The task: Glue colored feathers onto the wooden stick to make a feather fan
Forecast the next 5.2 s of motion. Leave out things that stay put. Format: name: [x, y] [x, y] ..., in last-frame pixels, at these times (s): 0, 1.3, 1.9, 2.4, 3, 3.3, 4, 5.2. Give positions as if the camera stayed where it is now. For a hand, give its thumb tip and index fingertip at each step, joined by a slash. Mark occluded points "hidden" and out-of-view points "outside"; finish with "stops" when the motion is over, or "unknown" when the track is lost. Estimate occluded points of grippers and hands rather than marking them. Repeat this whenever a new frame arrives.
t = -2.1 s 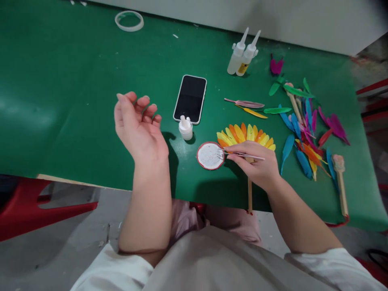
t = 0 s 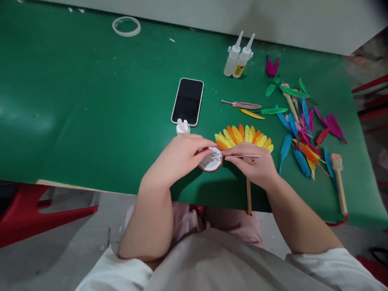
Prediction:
pink metal tweezers: [240, 156] [242, 152] [251, 156] [256, 161] [262, 155] [265, 154] [267, 148] [267, 166]
left hand: [212, 151]/[219, 148] [208, 157]/[209, 158] [222, 151]/[221, 157] [221, 145]/[218, 149] [223, 146]/[224, 142] [225, 149]/[229, 149] [220, 142]/[225, 138] [230, 141]/[226, 143]
right hand: [226, 156]/[222, 157] [228, 153]/[224, 152] [231, 158]/[227, 154] [234, 157]/[228, 153] [240, 153]/[239, 148] [240, 153]/[241, 146] [247, 148]/[249, 142] [239, 158]/[243, 151]

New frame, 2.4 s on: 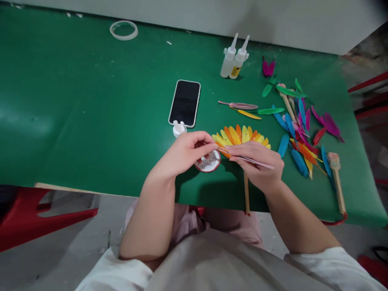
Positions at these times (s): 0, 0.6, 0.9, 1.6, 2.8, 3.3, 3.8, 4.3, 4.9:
pink metal tweezers: [251, 161] [257, 155] [259, 154] [262, 147] [261, 165] [261, 165] [262, 164] [272, 139] [273, 136]
left hand: [217, 146]/[214, 150] [219, 146]/[220, 143] [221, 150]/[225, 149] [215, 143]/[220, 138] [225, 142]/[222, 143] [225, 143]/[222, 144] [225, 141]/[224, 142] [218, 161]/[227, 156] [157, 156]/[162, 155]
right hand: [230, 157]/[224, 154] [236, 153]/[234, 148] [236, 153]/[236, 146] [243, 148]/[244, 142] [234, 159]/[237, 151] [235, 158]/[235, 152] [236, 157]/[236, 153] [262, 137]/[259, 135] [261, 135]/[258, 132]

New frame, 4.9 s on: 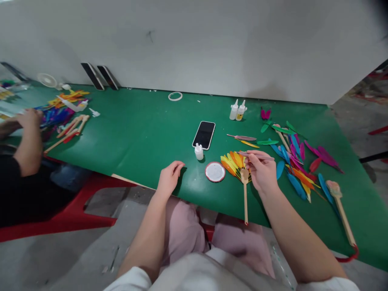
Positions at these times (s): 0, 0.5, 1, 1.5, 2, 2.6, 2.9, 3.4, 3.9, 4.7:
small glue bottle with yellow label: [199, 152] [199, 150] [198, 157] [183, 165] [193, 162] [201, 160] [198, 159] [199, 159] [201, 158] [189, 163]
left hand: [183, 165]/[185, 165] [202, 157]/[194, 145] [200, 162]/[192, 151] [181, 153]/[186, 155] [208, 157]/[208, 147] [203, 154]/[204, 141] [211, 160]/[204, 149] [204, 155]/[201, 143] [210, 161]/[202, 144] [208, 163]/[198, 163]

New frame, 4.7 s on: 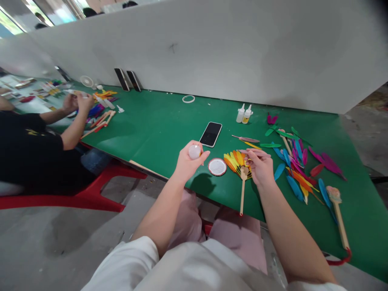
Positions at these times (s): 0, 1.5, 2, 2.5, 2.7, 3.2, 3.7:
small glue bottle with yellow label: [194, 152] [197, 153] [206, 156] [207, 156] [208, 155] stops
left hand: [210, 153]/[202, 153] [214, 155]/[203, 145] [216, 165]/[213, 148] [208, 151]/[216, 146] [212, 156]/[214, 146] [208, 151]/[214, 138] [210, 165]/[211, 141]

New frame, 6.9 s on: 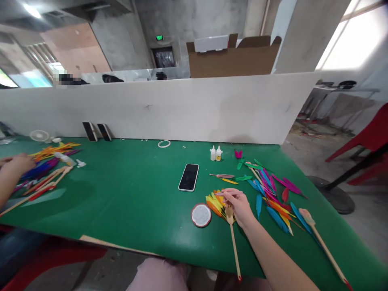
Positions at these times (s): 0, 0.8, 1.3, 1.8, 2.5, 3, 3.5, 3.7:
pink metal tweezers: [229, 195] [229, 194] [228, 193] [228, 194] [227, 191] [220, 185] stops
small glue bottle with yellow label: hidden hidden hidden [155, 236] [186, 174] [186, 177] [190, 182] [190, 194]
right hand: [223, 192]/[222, 193] [223, 191]/[222, 192] [223, 191]/[222, 192] [222, 192]/[222, 193] [222, 189]/[223, 189] [216, 184]/[216, 185] stops

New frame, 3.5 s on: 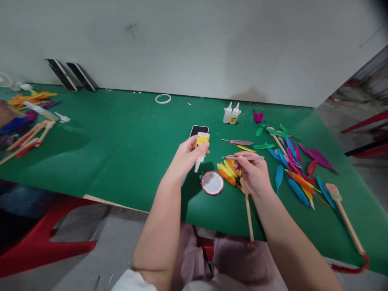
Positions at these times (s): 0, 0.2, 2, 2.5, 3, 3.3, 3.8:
small glue bottle with yellow label: [201, 148] [199, 161] [190, 174] [190, 174] [190, 174] [194, 169] [196, 119]
left hand: [209, 145]/[209, 142] [203, 168]/[200, 163] unknown

